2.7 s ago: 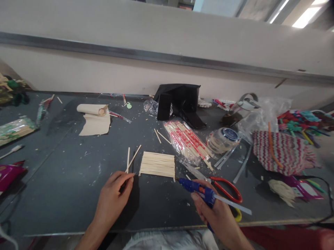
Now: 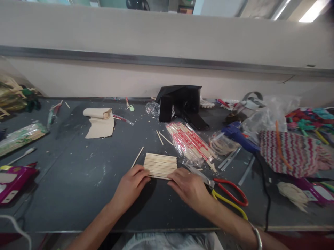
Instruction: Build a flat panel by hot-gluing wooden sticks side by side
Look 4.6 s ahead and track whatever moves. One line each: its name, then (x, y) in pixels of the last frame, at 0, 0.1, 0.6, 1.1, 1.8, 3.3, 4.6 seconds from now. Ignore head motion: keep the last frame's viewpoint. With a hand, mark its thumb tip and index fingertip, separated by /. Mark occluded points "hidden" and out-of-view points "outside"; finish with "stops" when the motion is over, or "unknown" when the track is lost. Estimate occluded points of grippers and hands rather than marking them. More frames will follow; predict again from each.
left hand: (148, 177)/(152, 175) (147, 177)/(149, 173) (145, 177)/(144, 176) (144, 176)/(144, 177) (143, 176)/(144, 177) (161, 184)/(167, 158) (162, 181)/(167, 161)
right hand: (170, 182)/(168, 181) (170, 182)/(168, 181) (167, 180)/(168, 184) (165, 179)/(166, 184) (162, 180)/(163, 184) (181, 182)/(180, 180) (181, 182)/(177, 186)

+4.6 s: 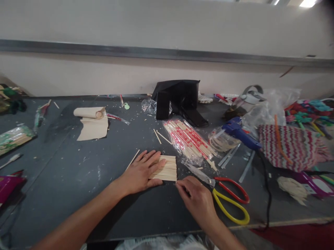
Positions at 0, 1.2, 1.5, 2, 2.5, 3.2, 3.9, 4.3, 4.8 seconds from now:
left hand: (161, 183)/(166, 162) (162, 183)/(164, 158) (146, 163)/(147, 139) (126, 150)/(137, 141) (138, 156)/(139, 148) (139, 181)/(141, 181) (139, 183)/(140, 181) (152, 180)/(155, 175) (151, 179)/(155, 174)
right hand: (181, 183)/(177, 188) (170, 179)/(168, 180) (169, 182)/(168, 177) (169, 181)/(168, 172) (160, 178)/(156, 163) (166, 180)/(161, 175) (166, 181)/(162, 177) (168, 181)/(168, 183) (167, 180)/(167, 183)

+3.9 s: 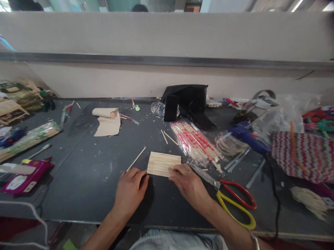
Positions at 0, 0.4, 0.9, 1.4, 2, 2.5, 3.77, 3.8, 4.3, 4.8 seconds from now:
left hand: (146, 177)/(147, 175) (158, 175)/(161, 171) (157, 174)/(161, 171) (154, 175)/(158, 173) (156, 176)/(159, 170) (153, 177)/(161, 175) (151, 158)/(148, 145) (151, 158)/(148, 145) (148, 160)/(145, 148) (143, 161)/(145, 151)
right hand: (171, 178)/(168, 174) (173, 178)/(173, 180) (172, 177)/(172, 180) (176, 182)/(172, 180) (186, 178)/(178, 173) (186, 185)/(178, 177) (184, 160)/(179, 151) (184, 160)/(179, 151) (181, 159)/(179, 152) (182, 163)/(178, 160)

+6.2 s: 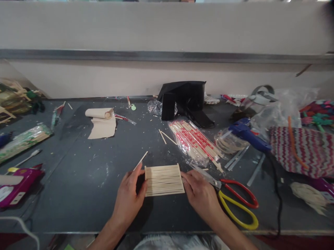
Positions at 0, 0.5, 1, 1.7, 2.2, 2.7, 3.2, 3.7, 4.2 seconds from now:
left hand: (144, 181)/(144, 163) (143, 176)/(138, 163) (147, 178)/(146, 168) (148, 176)/(147, 166) (146, 175)/(146, 164) (140, 172)/(142, 161) (144, 174)/(144, 179) (144, 186)/(143, 181) (141, 204)/(136, 220)
right hand: (184, 178)/(178, 175) (184, 176)/(183, 175) (184, 171)/(181, 170) (183, 161)/(182, 163) (206, 156)/(205, 163) unknown

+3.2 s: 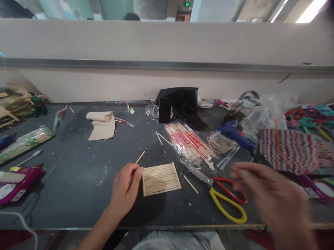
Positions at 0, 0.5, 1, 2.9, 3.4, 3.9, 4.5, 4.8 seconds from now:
left hand: (140, 170)/(140, 175) (140, 182)/(139, 179) (136, 195)/(132, 210) unknown
right hand: (226, 173)/(221, 168) (170, 165)/(169, 168) (227, 181)/(228, 190) unknown

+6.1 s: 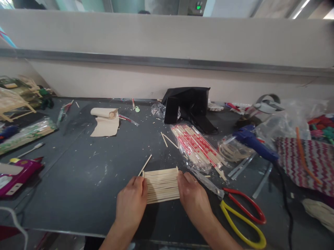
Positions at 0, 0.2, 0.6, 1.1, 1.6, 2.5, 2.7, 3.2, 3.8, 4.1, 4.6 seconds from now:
flat panel of wooden sticks: (162, 185) (161, 185) (165, 175) (174, 157) (173, 171) (174, 145) (176, 140) (152, 148) (157, 162) (162, 170) (156, 156)
left hand: (143, 183)/(144, 186) (143, 182)/(144, 185) (144, 180)/(146, 174) (153, 150)/(155, 142) (148, 153)/(150, 153) (145, 145)/(142, 151) (152, 149)/(157, 145) (144, 145)/(149, 141) (154, 153)/(159, 152) (162, 161)/(167, 158) (153, 152)/(158, 149)
right hand: (185, 182)/(177, 175) (185, 182)/(177, 175) (185, 173)/(184, 173) (194, 146)/(194, 146) (184, 154)/(182, 155) (194, 149)/(194, 153) (191, 151)/(192, 150) (183, 154)/(188, 166) (183, 156)/(180, 153) (182, 156)/(180, 158) (178, 161)/(177, 166)

